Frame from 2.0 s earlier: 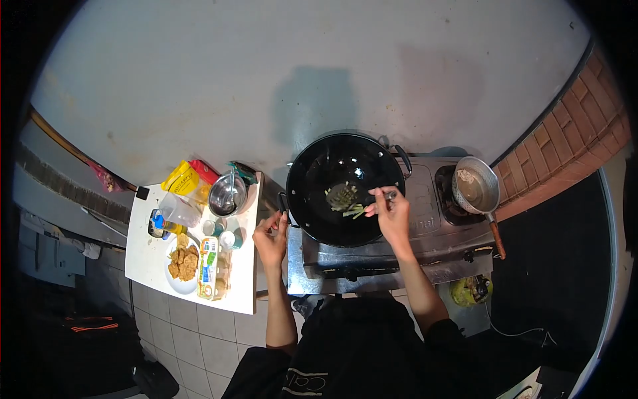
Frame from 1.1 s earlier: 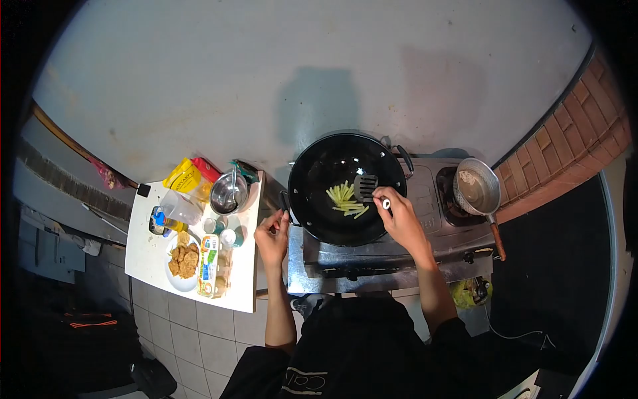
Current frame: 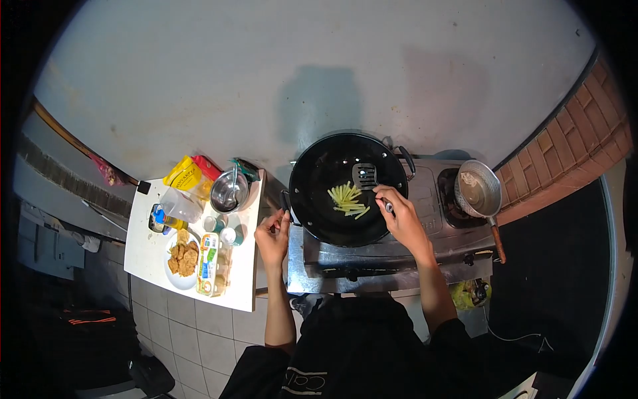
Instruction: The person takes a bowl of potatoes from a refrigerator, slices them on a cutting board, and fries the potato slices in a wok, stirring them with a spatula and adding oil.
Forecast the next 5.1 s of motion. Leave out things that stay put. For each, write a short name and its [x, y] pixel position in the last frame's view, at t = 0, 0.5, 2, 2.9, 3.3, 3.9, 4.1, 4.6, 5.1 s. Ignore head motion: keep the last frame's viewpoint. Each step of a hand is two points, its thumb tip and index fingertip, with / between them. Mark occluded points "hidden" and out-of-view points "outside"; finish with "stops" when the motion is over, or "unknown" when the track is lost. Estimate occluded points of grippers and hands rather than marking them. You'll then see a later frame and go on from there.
slotted spatula: [373, 187] [371, 190] [397, 156] [369, 175] [364, 172] [377, 174] [368, 182] [355, 184] [374, 193]
right hand: [380, 199]/[381, 194] [376, 203]/[378, 197] [403, 177]/[406, 172] [377, 172]/[380, 173] [374, 181]/[376, 173] [385, 191]/[386, 183] [379, 194]/[378, 188] [367, 207]/[364, 201] [390, 192]/[388, 189]

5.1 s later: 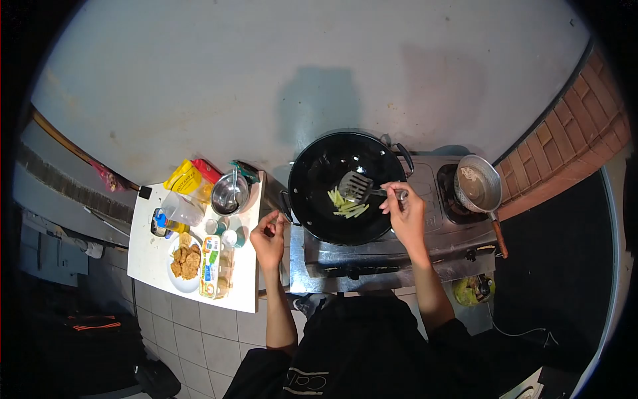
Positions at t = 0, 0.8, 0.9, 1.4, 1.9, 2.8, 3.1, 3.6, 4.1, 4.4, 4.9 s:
slotted spatula: [372, 191] [376, 201] [375, 196] [373, 189] [378, 185] [362, 207] [362, 209] [369, 201] [373, 208] [372, 210] [367, 186]
left hand: [282, 214]/[278, 210] [282, 212]/[277, 209] [283, 212]/[278, 209] [282, 213]/[278, 211] [282, 230]/[277, 227] [280, 210]/[278, 209] [279, 203]/[277, 201] [276, 202]/[277, 202] [279, 205]/[273, 202] [278, 206]/[274, 203] [281, 209]/[271, 203]
right hand: [388, 189]/[386, 186] [393, 203]/[391, 200] [390, 205]/[388, 198] [389, 205]/[386, 198] [393, 195]/[388, 187] [385, 200]/[384, 202] [382, 204]/[382, 205] [389, 202]/[390, 201] [390, 209]/[390, 208] [386, 212]/[387, 211] [376, 187]/[378, 186]

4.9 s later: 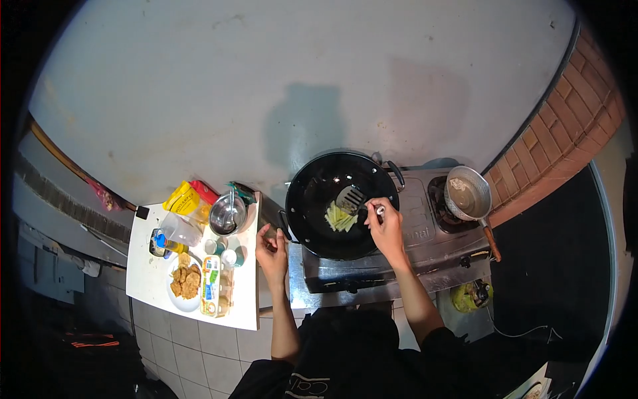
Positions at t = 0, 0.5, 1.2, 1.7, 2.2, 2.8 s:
slotted spatula: [361, 202] [346, 202] [329, 215] [338, 230] [334, 231] [348, 222]
left hand: [280, 228]/[270, 222] [273, 232]/[265, 226] [268, 233]/[263, 229] [271, 236]/[266, 230] [268, 247]/[262, 242] [281, 276]/[279, 271]
right hand: [369, 203]/[371, 202] [350, 202]/[354, 201] [342, 212]/[344, 212] [368, 219]/[366, 220] [368, 216]/[364, 218] [390, 206]/[386, 209]

